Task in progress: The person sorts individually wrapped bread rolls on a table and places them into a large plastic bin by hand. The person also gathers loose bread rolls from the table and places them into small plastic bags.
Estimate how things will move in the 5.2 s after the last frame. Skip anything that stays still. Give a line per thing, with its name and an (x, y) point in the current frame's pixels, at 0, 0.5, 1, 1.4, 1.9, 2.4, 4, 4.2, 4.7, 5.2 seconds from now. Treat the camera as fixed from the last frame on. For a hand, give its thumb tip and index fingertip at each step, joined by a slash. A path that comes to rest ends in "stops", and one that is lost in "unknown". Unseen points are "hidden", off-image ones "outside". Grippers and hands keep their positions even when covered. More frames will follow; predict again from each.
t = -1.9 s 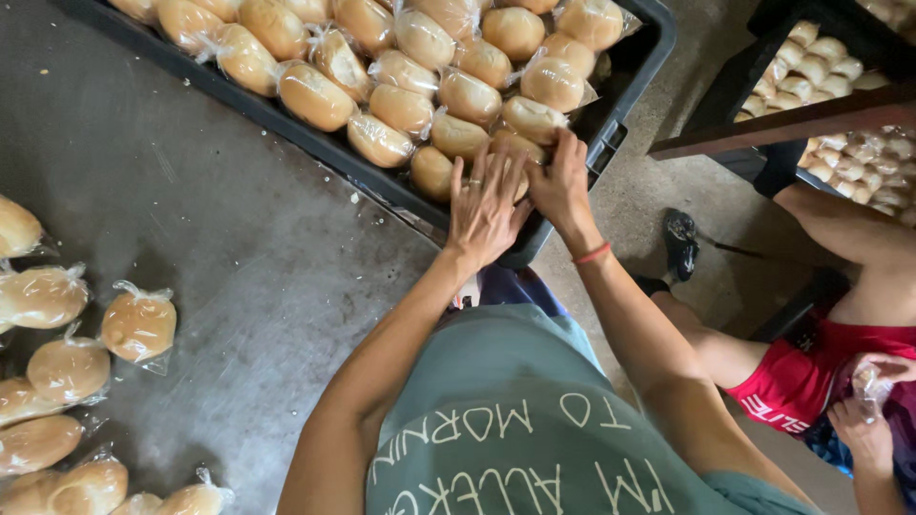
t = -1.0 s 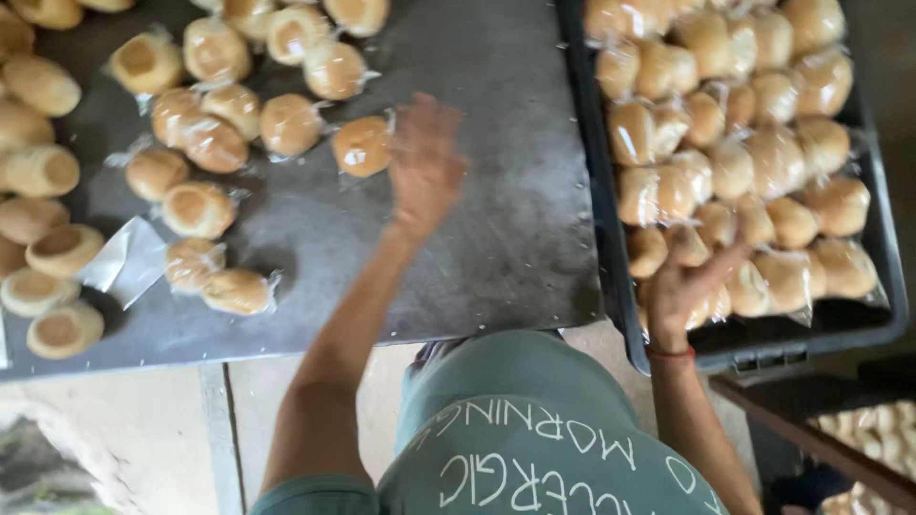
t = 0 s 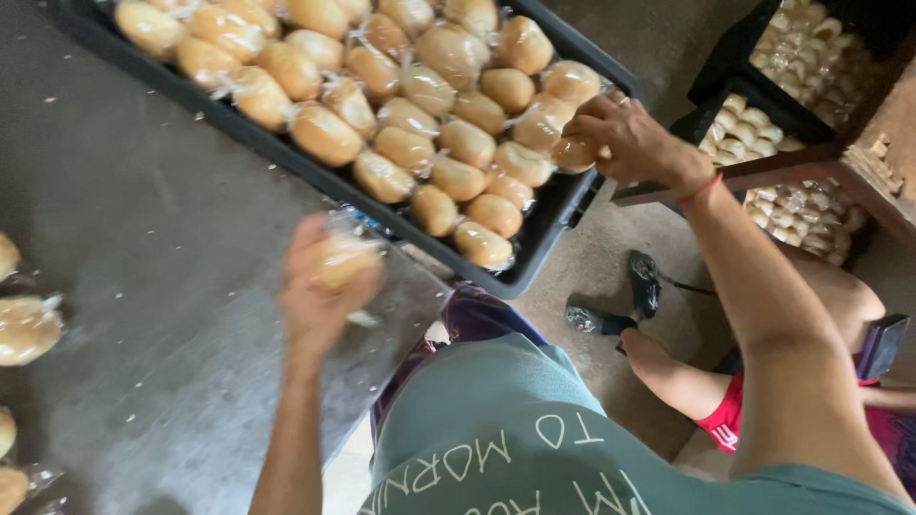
wrapped bread roll: (577, 149) (579, 130) (605, 104) (592, 86) (592, 86) (592, 86) hidden hidden hidden hidden
wrapped bread roll: (343, 265) (566, 153) (564, 153) (559, 137) (559, 137) (559, 137) hidden hidden hidden hidden
wrapped bread roll: hidden hidden hidden hidden (29, 130) (537, 200) hidden hidden hidden hidden
left hand: (372, 280)/(320, 230) (562, 194)/(574, 144) (558, 183)/(576, 148) (523, 181)/(521, 130) (96, 143)/(0, 104) (520, 255)/(509, 184) (540, 234)/(530, 188) (337, 328)/(298, 300) outside outside
right hand: (582, 163)/(553, 137) (573, 145)/(543, 122) (584, 139)/(574, 106) (604, 154)/(605, 127) (479, 218)/(479, 182) (526, 206)/(547, 159) (578, 140)/(588, 109) (509, 145)/(527, 113) outside outside

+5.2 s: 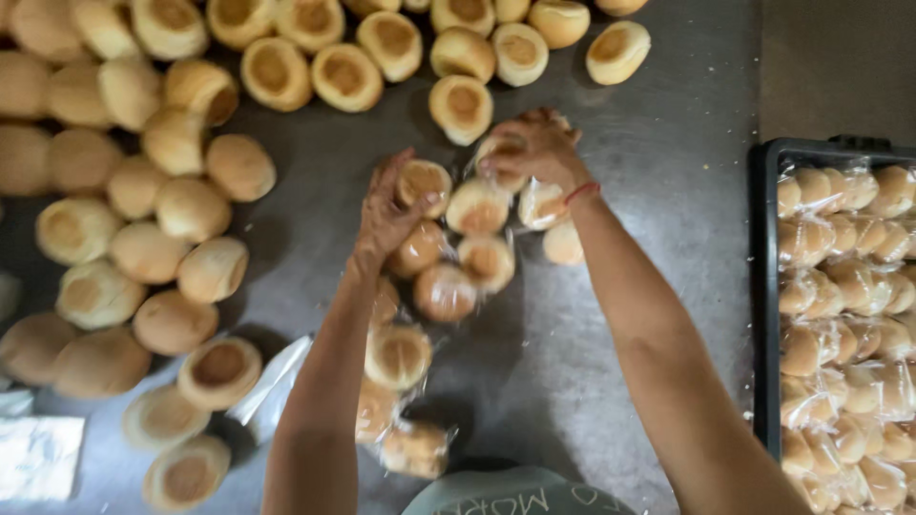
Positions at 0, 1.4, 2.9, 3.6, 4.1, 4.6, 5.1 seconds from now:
wrapped bread roll: (544, 203) hidden outside stops
wrapped bread roll: (551, 132) hidden outside stops
wrapped bread roll: (501, 157) (567, 467) stops
wrapped bread roll: (424, 186) outside stops
left hand: (432, 196)/(408, 155) (386, 207)/(367, 168) outside outside outside outside outside
right hand: (486, 168)/(498, 137) (495, 161)/(500, 104) outside outside outside outside outside

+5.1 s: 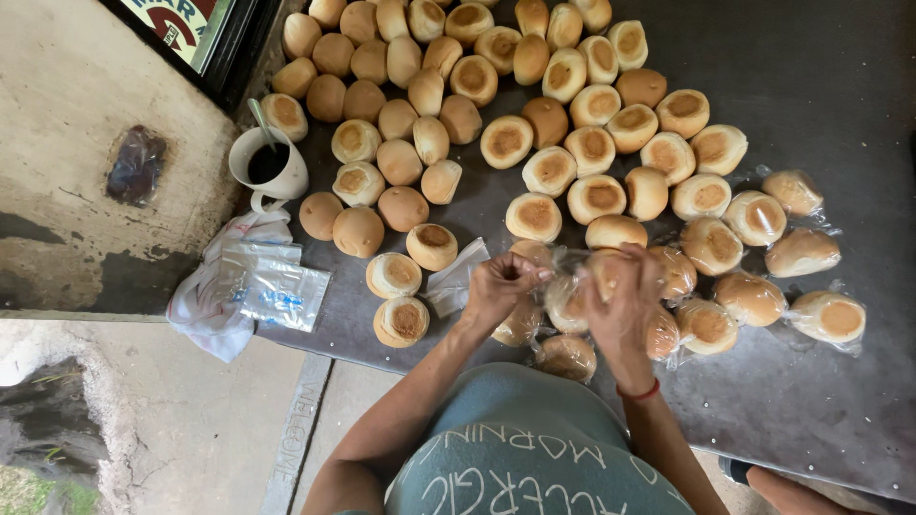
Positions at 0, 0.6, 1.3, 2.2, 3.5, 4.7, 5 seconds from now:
bread roll: (534, 217) (534, 217) (507, 204) (555, 215) (577, 222) (560, 301) (637, 255)
small clear plastic bag: (558, 279) (549, 285) (460, 270) (520, 262) (572, 232) (559, 294) (640, 258)
left hand: (544, 273)/(533, 278) (542, 281)/(541, 287) (434, 272)/(441, 275) (519, 242)/(515, 194) (547, 243)/(539, 237) (540, 272)/(540, 267) outside
right hand: (584, 271)/(603, 260) (556, 283)/(559, 276) (490, 235)/(492, 188) (548, 244)/(586, 189) (572, 262)/(573, 259) (591, 275)/(590, 272) (669, 271)/(674, 270)

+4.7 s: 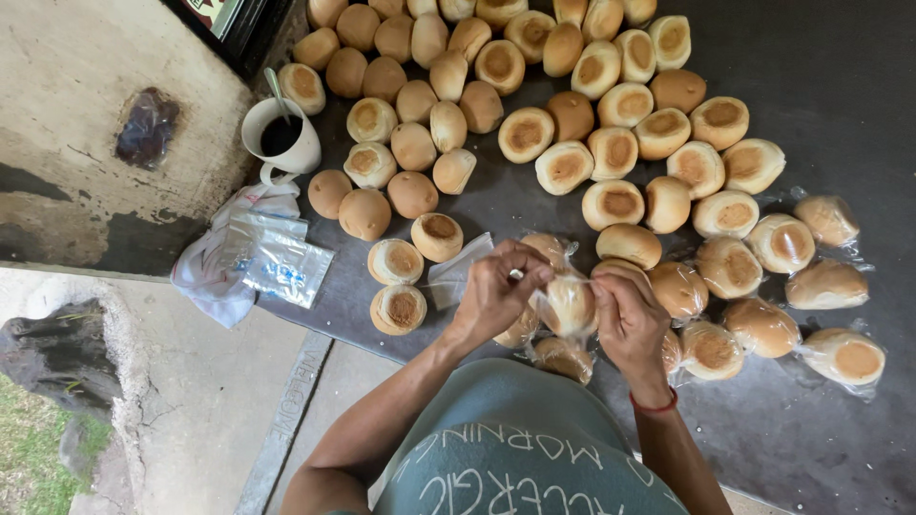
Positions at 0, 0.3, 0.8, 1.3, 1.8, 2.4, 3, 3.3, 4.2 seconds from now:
bread roll: (567, 305) (655, 267) (681, 259) stops
small clear plastic bag: (567, 298) (657, 270) (681, 261) stops
small clear plastic bag: hidden hidden hidden hidden (467, 271) (517, 289) (548, 287) (542, 281) (541, 303)
left hand: (550, 273)/(550, 268) outside outside outside (505, 435)/(544, 423) (510, 285)/(519, 278) (523, 253)/(529, 249) (521, 258)/(524, 258) (524, 282)/(527, 283)
right hand: (602, 282)/(601, 278) (684, 286)/(689, 285) (605, 301)/(606, 292) (572, 341)/(567, 332) (528, 351)/(535, 321) (514, 301)/(522, 269) (574, 263)/(583, 281) (574, 263)/(580, 274) (546, 281)/(549, 281)

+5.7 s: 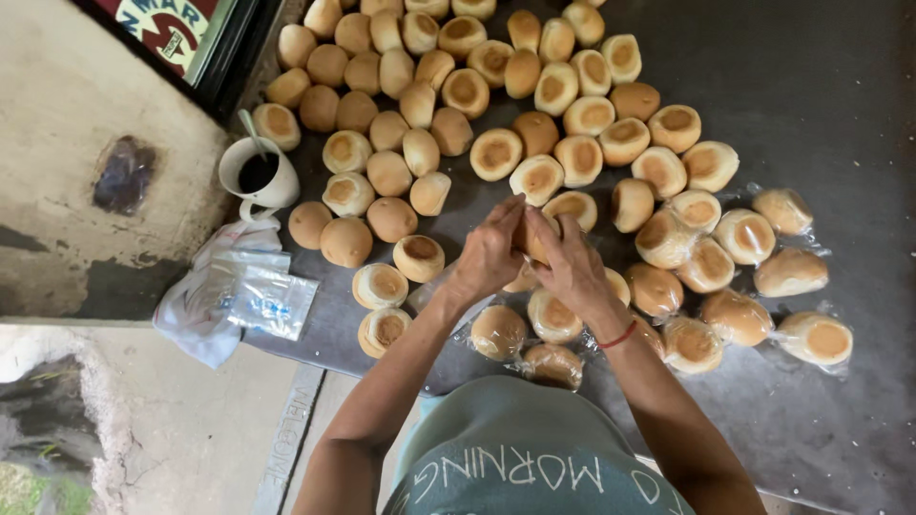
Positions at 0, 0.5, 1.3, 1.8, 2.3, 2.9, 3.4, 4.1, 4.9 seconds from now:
bread roll: (535, 236) (523, 225) (543, 273) (558, 303) (538, 291) (599, 276) (600, 262) stops
small clear plastic bag: (524, 257) (524, 227) (543, 265) (549, 290) (538, 288) (601, 274) (600, 262) stops
small clear plastic bag: hidden (438, 289) (438, 289) (438, 289) (438, 289) (469, 282) (516, 265) (538, 279) (544, 265)
left hand: (516, 246)/(525, 197) (534, 271)/(567, 221) (542, 233)/(543, 216) (563, 276)/(563, 283) (555, 269)/(558, 266) (452, 274)/(462, 255) (522, 258)/(517, 240) (530, 254)/(534, 255) (519, 242)/(521, 241)
right hand: (532, 267)/(532, 206) (538, 240)/(545, 206) (582, 243)/(582, 241) (567, 257)/(562, 252) (557, 270)/(555, 255) (642, 269)/(633, 265) (522, 272)/(522, 239) (556, 245)/(556, 250) (579, 226)/(584, 222)

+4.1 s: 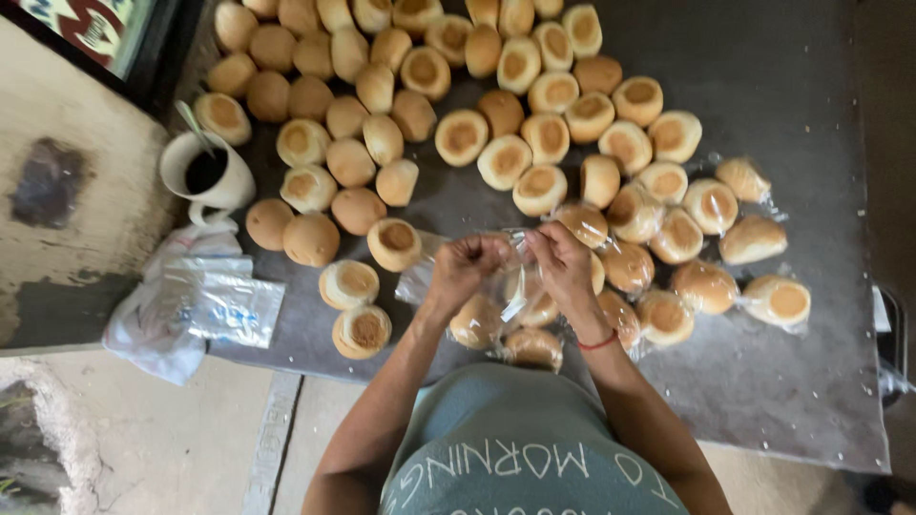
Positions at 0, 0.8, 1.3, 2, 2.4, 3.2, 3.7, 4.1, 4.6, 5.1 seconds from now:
bread roll: (600, 180) (600, 180) (602, 189) (661, 336) (692, 355) (683, 400) (632, 391) (634, 354) (623, 338) outside
small clear plastic bag: (512, 272) (520, 257) (523, 243) (672, 368) (708, 382) (725, 422) (645, 392) (645, 357) (624, 337) outside
left hand: (503, 246)/(508, 247) (491, 235)/(493, 234) (505, 232)/(507, 210) (629, 330)/(661, 297) (646, 342)/(677, 315) (619, 315)/(613, 315) (581, 340)/(584, 341) (608, 315)/(611, 305) (581, 297)/(581, 296) (637, 331)/(646, 311)
right hand: (529, 235)/(529, 240) (551, 214)/(556, 209) (593, 197)/(615, 167) (618, 345)/(672, 315) (660, 378)/(690, 349) (714, 382)/(697, 377) (600, 347)/(613, 330) (605, 323)/(603, 313) (618, 328)/(624, 328) (686, 322)/(681, 292)

